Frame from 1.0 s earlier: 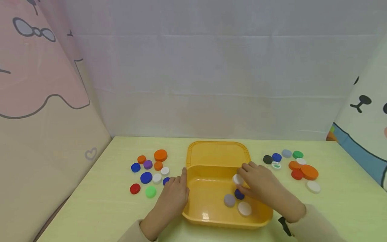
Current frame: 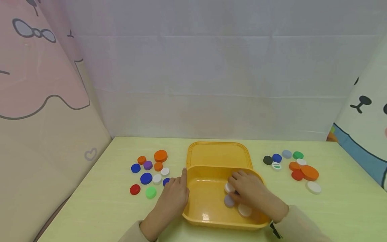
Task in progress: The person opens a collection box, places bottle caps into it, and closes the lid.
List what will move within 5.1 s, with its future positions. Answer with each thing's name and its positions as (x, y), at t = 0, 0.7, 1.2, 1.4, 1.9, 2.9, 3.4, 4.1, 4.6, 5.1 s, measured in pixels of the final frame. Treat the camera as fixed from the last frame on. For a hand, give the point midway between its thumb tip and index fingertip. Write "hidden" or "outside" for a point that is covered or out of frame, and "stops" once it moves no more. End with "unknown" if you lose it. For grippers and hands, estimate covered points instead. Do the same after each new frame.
right hand: (230, 190) (232, 191) (232, 187) (234, 184) (247, 172) (275, 163) (279, 169) (280, 171) (277, 170) (277, 169)

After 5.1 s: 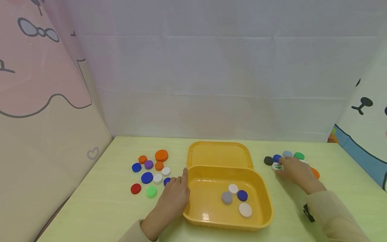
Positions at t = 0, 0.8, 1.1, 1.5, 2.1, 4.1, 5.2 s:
white bottle cap with green logo: (276, 167) (265, 166) (256, 173) (246, 188) (239, 197) stops
right hand: (278, 170) (267, 170) (257, 177) (247, 192) (241, 200) (252, 174) (268, 157)

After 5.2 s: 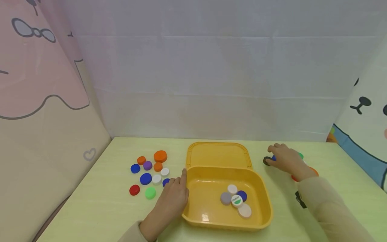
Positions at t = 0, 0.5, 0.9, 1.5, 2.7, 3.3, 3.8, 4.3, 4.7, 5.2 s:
black bottle cap: (267, 161) (268, 161) (268, 160) (268, 160) (255, 163) (246, 177) (244, 183) stops
right hand: (267, 157) (268, 161) (268, 163) (268, 163) (257, 166) (247, 181) (245, 188) stops

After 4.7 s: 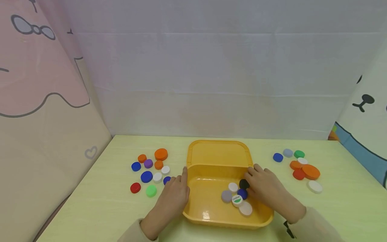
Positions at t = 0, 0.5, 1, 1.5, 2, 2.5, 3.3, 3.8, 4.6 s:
right hand: (247, 185) (246, 185) (248, 178) (259, 166) (269, 161) (274, 158) (277, 159) (279, 160) (275, 158)

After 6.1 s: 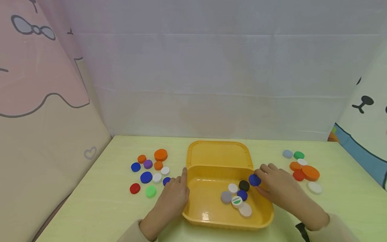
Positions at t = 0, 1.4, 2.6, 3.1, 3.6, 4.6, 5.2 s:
blue bottle cap: (255, 179) (251, 194) stops
right hand: (255, 185) (253, 195) (261, 181) (273, 178) (291, 183) (300, 179) (299, 179)

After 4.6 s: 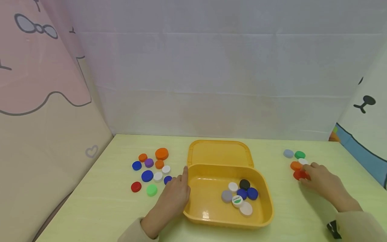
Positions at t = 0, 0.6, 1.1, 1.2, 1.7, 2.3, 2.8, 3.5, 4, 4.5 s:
red bottle cap: (299, 175) (298, 176) (297, 176) (297, 176) (296, 176) (288, 171) (274, 171) (241, 193) (236, 204) (222, 214)
right hand: (301, 178) (300, 179) (299, 179) (298, 179) (297, 179) (289, 177) (276, 174) (243, 196) (236, 205) (237, 207)

